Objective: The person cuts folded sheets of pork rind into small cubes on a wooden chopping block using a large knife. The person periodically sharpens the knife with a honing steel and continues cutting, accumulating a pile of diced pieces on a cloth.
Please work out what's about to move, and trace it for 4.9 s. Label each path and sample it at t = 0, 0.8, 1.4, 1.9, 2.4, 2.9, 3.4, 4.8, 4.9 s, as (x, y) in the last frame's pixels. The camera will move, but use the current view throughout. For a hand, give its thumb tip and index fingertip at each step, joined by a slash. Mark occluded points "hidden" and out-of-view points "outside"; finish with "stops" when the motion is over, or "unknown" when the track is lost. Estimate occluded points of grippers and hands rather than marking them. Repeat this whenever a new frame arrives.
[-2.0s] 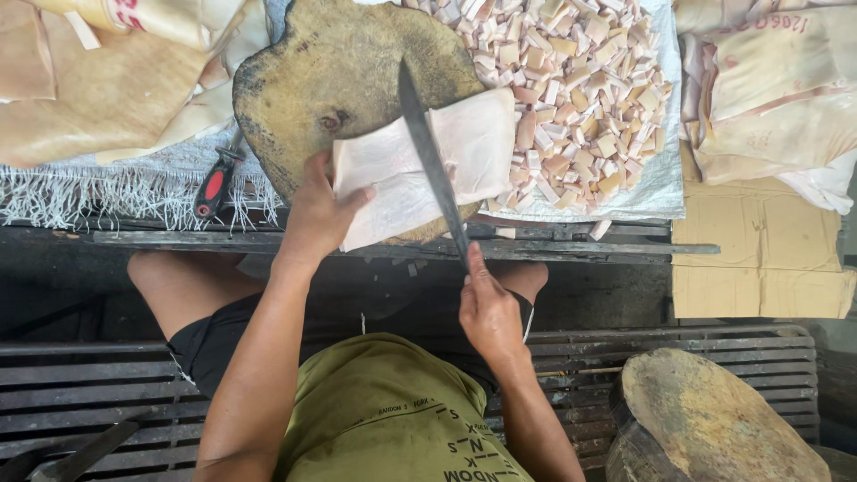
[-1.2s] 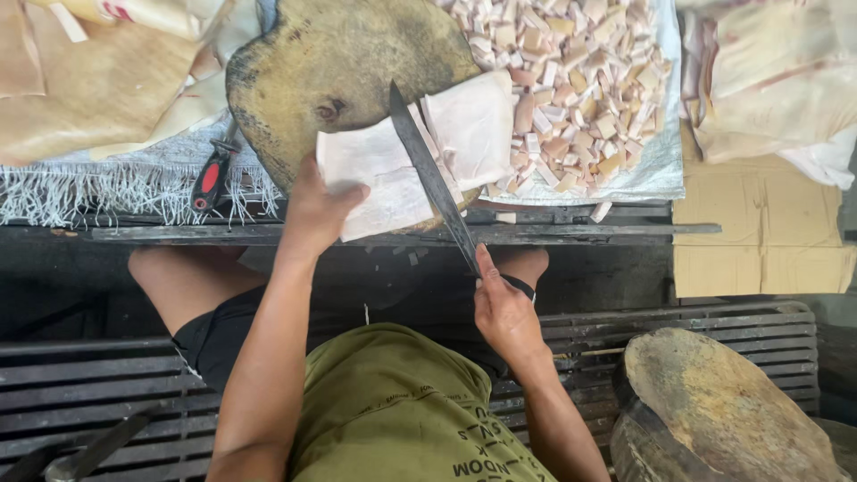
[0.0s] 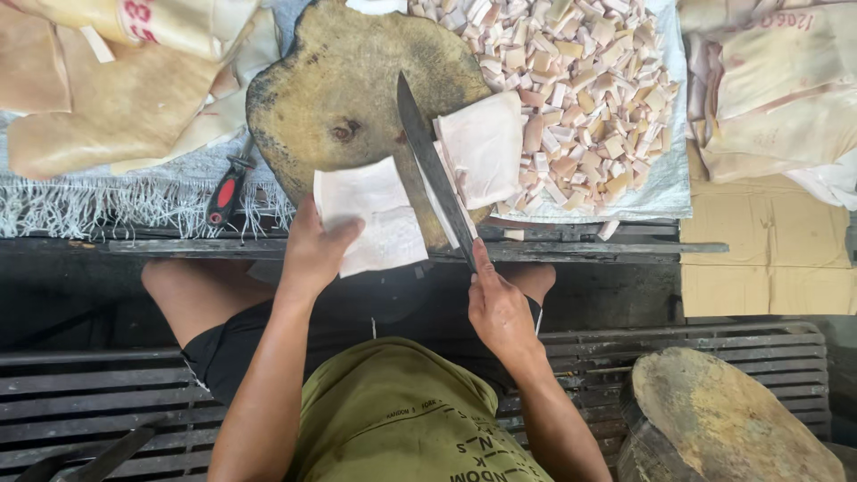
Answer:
large knife: (439, 181) (435, 192) (463, 173) (436, 187) (725, 219) (440, 176) (423, 133) (429, 196) (431, 181)
white pork rind sheet: (371, 217) (398, 204) (393, 203) (405, 203) (414, 199) (418, 208) (411, 179) (392, 221) (389, 214)
left hand: (359, 221)/(343, 194) (375, 208)/(369, 184) (381, 176)/(382, 158) (383, 181)/(367, 158) (375, 176)/(363, 161) (407, 173)/(394, 157) (390, 178)/(374, 157) (377, 223)/(376, 200) (377, 216)/(375, 195)
right hand: (476, 286)/(481, 243) (464, 300)/(472, 259) (485, 270)/(494, 233) (470, 295)/(478, 254) (525, 289)/(558, 257) (473, 279)/(479, 233) (468, 254)/(473, 212) (473, 290)/(478, 245) (471, 282)/(477, 238)

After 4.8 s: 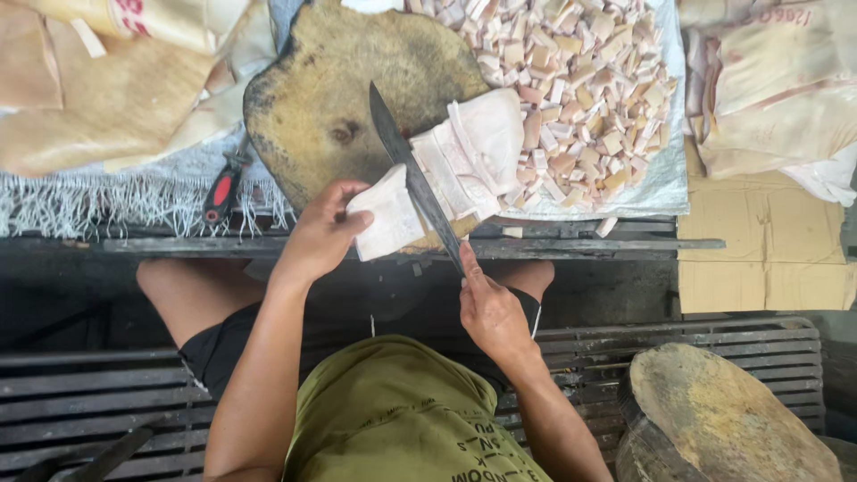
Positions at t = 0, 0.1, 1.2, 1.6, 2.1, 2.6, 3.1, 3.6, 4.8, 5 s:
large knife: (422, 187) (423, 172) (405, 183) (504, 178) (521, 190) (528, 192) (502, 189) (474, 189) (460, 186) (586, 154)
white pork rind sheet: (384, 214) (381, 207) (392, 196) (392, 213) (392, 213) (392, 213) (392, 213) (422, 207) stops
left hand: (369, 217)/(367, 192) (369, 209)/(366, 188) (372, 213)/(350, 187) (393, 219)/(425, 181) (424, 218)/(484, 165) (423, 188)/(425, 160) (367, 201)/(403, 139) (415, 230)/(404, 184) (409, 227)/(404, 196) (414, 224)/(407, 195)
right hand: (468, 283)/(472, 237) (466, 275)/(471, 230) (463, 296)/(467, 256) (496, 286)/(517, 244) (508, 278)/(531, 244) (513, 279)/(536, 247) (495, 281)/(514, 243) (484, 288)/(500, 245) (493, 305)/(507, 262) (523, 305)/(558, 276)

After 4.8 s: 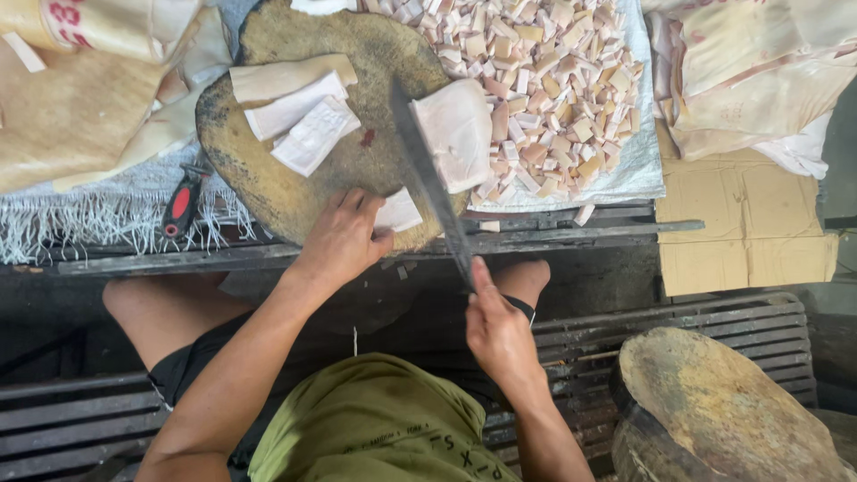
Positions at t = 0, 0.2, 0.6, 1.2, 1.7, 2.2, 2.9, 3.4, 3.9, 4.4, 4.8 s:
large knife: (434, 190) (553, 148) (454, 178) (437, 197) (438, 185) (447, 192) (420, 204) (414, 198) (406, 204) (395, 206) (420, 214)
white pork rind strip: (313, 137) (313, 137) (313, 137) (313, 137) (318, 119) (395, 210) (391, 223) (393, 219) (389, 219) (389, 218) (383, 224)
left hand: (386, 235)/(378, 205) (391, 231)/(381, 203) (392, 231)/(380, 205) (373, 216)/(352, 185) (303, 148)/(295, 122) (367, 230)/(376, 207) (351, 256)/(370, 230) (366, 250)/(378, 230) (364, 245)/(379, 224) (369, 243)/(376, 228) (297, 176)/(297, 165)
right hand: (477, 306)/(487, 262) (504, 304)/(535, 272) (491, 314)/(506, 271) (473, 327)/(483, 282) (476, 283)/(485, 242) (473, 284)/(483, 240) (472, 302)/(478, 257) (465, 302)/(467, 259) (459, 309)/(459, 267) (465, 317)/(471, 274) (472, 327)/(480, 282)

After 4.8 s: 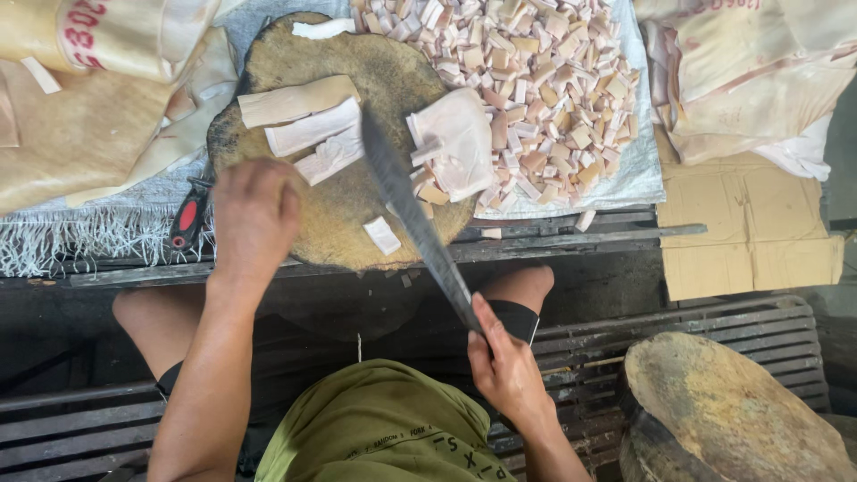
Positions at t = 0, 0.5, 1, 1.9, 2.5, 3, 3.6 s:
large knife: (418, 225) (431, 202) (433, 193) (411, 213) (425, 194) (415, 200) (430, 197)
white pork rind strip: (331, 157) (341, 142) (393, 230) (379, 233) (379, 231) (378, 227) (389, 224)
left hand: (296, 191)/(295, 180) (345, 171)/(328, 143) (381, 248)/(378, 218) (363, 255)/(356, 217) (371, 253)/(362, 215) (375, 248)/(364, 211) (352, 233)/(343, 207)
right hand: (472, 337)/(479, 292) (479, 294)/(483, 255) (472, 286)/(479, 245) (467, 311)/(470, 267) (475, 317)/(486, 271) (470, 318)/(477, 274) (474, 326)/(481, 279)

